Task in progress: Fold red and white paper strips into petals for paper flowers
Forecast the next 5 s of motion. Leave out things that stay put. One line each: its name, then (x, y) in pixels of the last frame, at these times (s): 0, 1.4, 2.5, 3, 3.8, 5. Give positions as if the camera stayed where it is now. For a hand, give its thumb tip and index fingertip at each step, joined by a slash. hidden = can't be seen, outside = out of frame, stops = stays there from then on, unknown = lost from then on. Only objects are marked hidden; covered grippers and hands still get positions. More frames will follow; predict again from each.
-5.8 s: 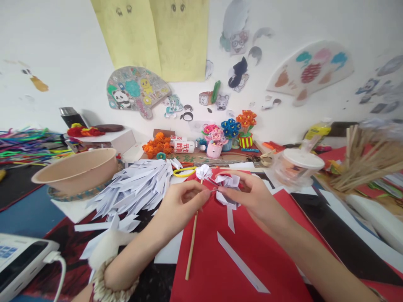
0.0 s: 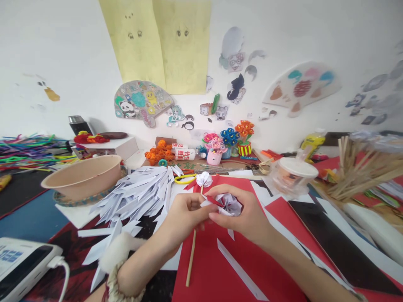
red and white folded paper flower: (228, 204) (233, 198) (244, 204) (229, 194) (241, 203) (234, 199)
left hand: (223, 209)/(211, 219) (222, 200)/(215, 217) (223, 205)/(220, 227) (210, 195)/(209, 213) (221, 207)/(215, 233) (218, 200)/(214, 220)
right hand: (209, 216)/(209, 199) (215, 205)/(220, 200) (225, 198)/(234, 206) (216, 210)/(218, 180) (224, 196)/(237, 208) (225, 228)/(215, 187)

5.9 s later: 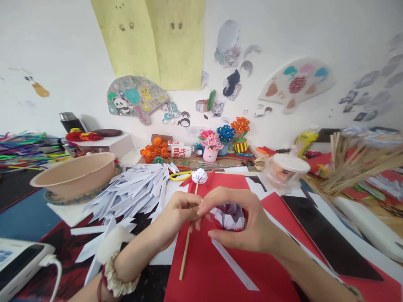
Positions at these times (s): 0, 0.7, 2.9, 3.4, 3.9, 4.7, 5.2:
red and white folded paper flower: (228, 216) (239, 212) (228, 191) (235, 185) (235, 195) (235, 206) (218, 182)
white paper flower on wooden stick: (200, 176) (200, 176) hidden hidden (203, 172) (182, 140) (204, 163)
left hand: (212, 211)/(209, 224) (219, 203)/(212, 228) unknown
right hand: (210, 236)/(203, 217) (218, 207)/(243, 225) (216, 192)/(221, 199) (228, 171)/(217, 161) (205, 172)/(193, 153) (230, 216)/(229, 188) (220, 189)/(210, 163)

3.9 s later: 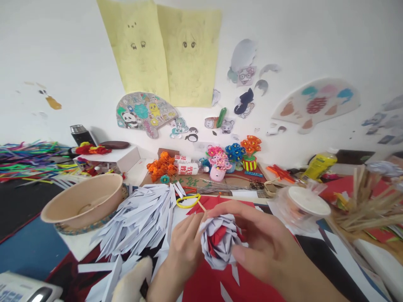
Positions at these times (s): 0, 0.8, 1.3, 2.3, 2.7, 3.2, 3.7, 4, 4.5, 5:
red and white folded paper flower: (250, 246) (246, 244) (231, 224) (230, 226) (231, 228) (231, 228) (232, 230) (232, 230) (235, 226) (231, 233)
white paper flower on wooden stick: (221, 240) (193, 175) (215, 198) stops
left hand: (209, 229)/(216, 221) (201, 208)/(197, 225) (220, 214)/(218, 222) (223, 221)/(217, 229) (225, 224)/(219, 237) (222, 224)/(218, 236) (219, 224)/(216, 231) (220, 225)/(214, 234) (224, 227)/(218, 236) (223, 226)/(216, 239)
right hand: (226, 253)/(211, 219) (242, 258)/(239, 220) (233, 232)/(224, 205) (225, 243)/(224, 214) (224, 241)/(222, 220) (225, 240)/(223, 218) (226, 239)/(224, 220) (227, 239)/(225, 220) (228, 236)/(229, 216) (229, 238)/(226, 220)

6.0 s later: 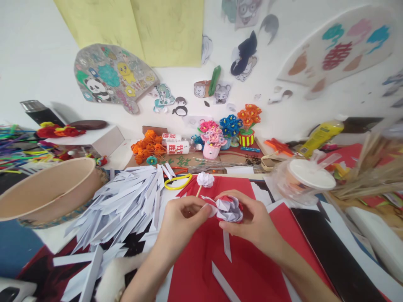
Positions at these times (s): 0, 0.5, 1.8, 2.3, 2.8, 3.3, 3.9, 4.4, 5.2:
red and white folded paper flower: (228, 209) (228, 212) (224, 212) (231, 210) (231, 227) (232, 223) (230, 211) (232, 220) (233, 232)
left hand: (214, 208)/(212, 215) (216, 211)/(208, 223) (211, 212)/(209, 225) (219, 212)/(220, 217) (227, 220)/(218, 233) (221, 234)/(217, 233) (212, 215)/(213, 214) (217, 226)/(221, 230) (219, 237)/(237, 231)
right hand: (219, 225)/(218, 203) (221, 231)/(218, 205) (218, 224)/(216, 203) (231, 203)/(229, 222) (229, 220)/(234, 228) (224, 210)/(231, 231) (231, 200)/(232, 222) (224, 207)/(227, 227) (222, 216)/(233, 243)

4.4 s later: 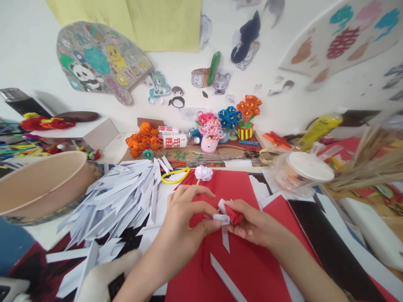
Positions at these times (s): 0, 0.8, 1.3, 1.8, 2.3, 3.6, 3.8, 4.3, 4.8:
red and white folded paper flower: (230, 213) (231, 225) (230, 228) (232, 225) (232, 222) (221, 204) (221, 204) (220, 208) (222, 203)
left hand: (216, 219)/(220, 223) (217, 231)/(236, 225) (219, 240)/(230, 229) (224, 235)/(228, 231) (220, 232)/(226, 228) (212, 205)/(212, 217) (210, 207)/(210, 215) (217, 213)/(209, 225) (213, 207)/(209, 218)
right hand: (222, 200)/(225, 220) (220, 210)/(231, 236) (218, 210)/(229, 238) (218, 208)/(231, 237) (219, 200)/(231, 241) (222, 209)/(214, 203) (222, 210)/(214, 205) (221, 215)/(211, 203) (222, 212)/(216, 199)

